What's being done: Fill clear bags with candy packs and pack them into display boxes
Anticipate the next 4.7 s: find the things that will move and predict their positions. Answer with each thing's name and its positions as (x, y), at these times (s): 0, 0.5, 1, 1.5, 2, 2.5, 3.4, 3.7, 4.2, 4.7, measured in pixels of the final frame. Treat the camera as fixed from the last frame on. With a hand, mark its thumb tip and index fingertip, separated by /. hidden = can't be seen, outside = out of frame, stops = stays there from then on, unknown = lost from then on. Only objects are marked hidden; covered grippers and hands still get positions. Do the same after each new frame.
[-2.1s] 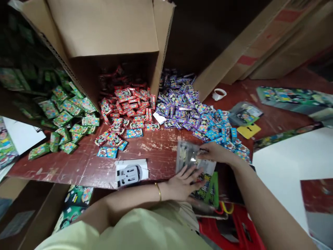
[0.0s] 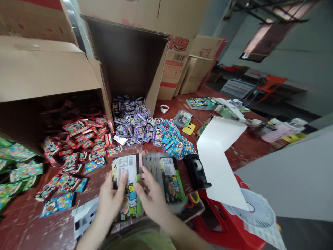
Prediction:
clear bag with black and green print: (127, 187) (137, 171) (130, 182) (126, 187) (129, 196) (125, 206) (117, 213) (112, 211) (107, 212) (111, 219)
blue candy pack: hidden hidden hidden (183, 131) (153, 145) (132, 150) hidden hidden hidden hidden
purple candy pack: hidden hidden hidden hidden hidden hidden hidden (141, 140) (126, 157) (116, 174)
left hand: (127, 174)/(123, 175) (134, 159)/(127, 160) (124, 160)/(125, 164) (119, 168)/(123, 168) (124, 172)/(129, 171) (122, 182)/(127, 180) (114, 188)/(116, 190) (106, 186)/(104, 193) (102, 186)/(102, 191) (106, 187)/(112, 186)
right hand: (134, 190)/(135, 173) (145, 165)/(137, 164) unknown

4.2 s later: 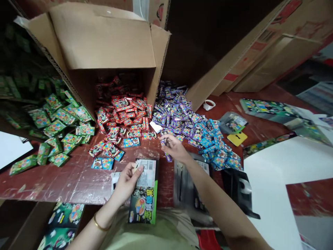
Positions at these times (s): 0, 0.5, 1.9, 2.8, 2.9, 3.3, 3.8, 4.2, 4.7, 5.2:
clear bag with black and green print: (144, 192) (148, 201) (142, 197) (127, 202) (121, 203) (103, 208) (127, 194) (142, 202) (139, 208) (137, 208)
purple candy pack: (166, 148) (158, 162) hidden hidden hidden hidden hidden hidden hidden hidden
red candy pack: (149, 135) (149, 135) (150, 160) hidden hidden hidden hidden hidden hidden hidden
green candy pack: hidden hidden hidden hidden hidden (81, 130) (128, 144) (147, 164) hidden hidden
left hand: (143, 167)/(139, 170) (147, 170)/(149, 170) (139, 170)/(141, 168) (126, 174)/(121, 162) (119, 176)/(114, 166) (95, 187)/(96, 180) (130, 170)/(128, 164) (147, 176)/(141, 165) (142, 181)/(138, 173) (137, 180)/(138, 179)
right hand: (159, 145)/(161, 139) (149, 154)/(150, 154) (135, 157)/(137, 156) (128, 148)/(129, 152) (114, 140)/(115, 141) (84, 134)/(80, 130) (133, 147)/(136, 144) (154, 165)/(149, 160) (151, 183)/(150, 170) (145, 183)/(144, 182)

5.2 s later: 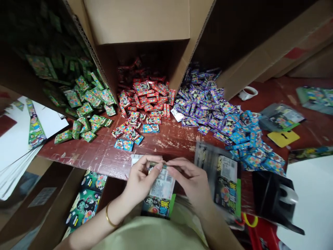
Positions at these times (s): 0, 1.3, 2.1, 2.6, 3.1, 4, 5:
clear bag with black and green print: (160, 191) (104, 203) (102, 185) (142, 181) (182, 149) (185, 198) (181, 197)
left hand: (161, 164)/(161, 164) (124, 163)/(124, 166) (137, 158)/(129, 146) (170, 164)/(160, 144) (181, 169)/(176, 156) (170, 166)/(166, 165) (176, 165)/(172, 168)
right hand: (169, 169)/(168, 168) (138, 155)/(137, 154) (143, 144)/(150, 126) (161, 152)/(164, 133) (192, 139)/(203, 127) (186, 173)/(201, 163) (185, 173)/(190, 158)

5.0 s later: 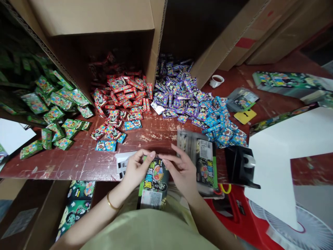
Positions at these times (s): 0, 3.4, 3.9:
clear bag with black and green print: (155, 182) (278, 143) (278, 143)
left hand: (156, 155)/(153, 159) (129, 157)/(124, 148) (134, 151)/(136, 149)

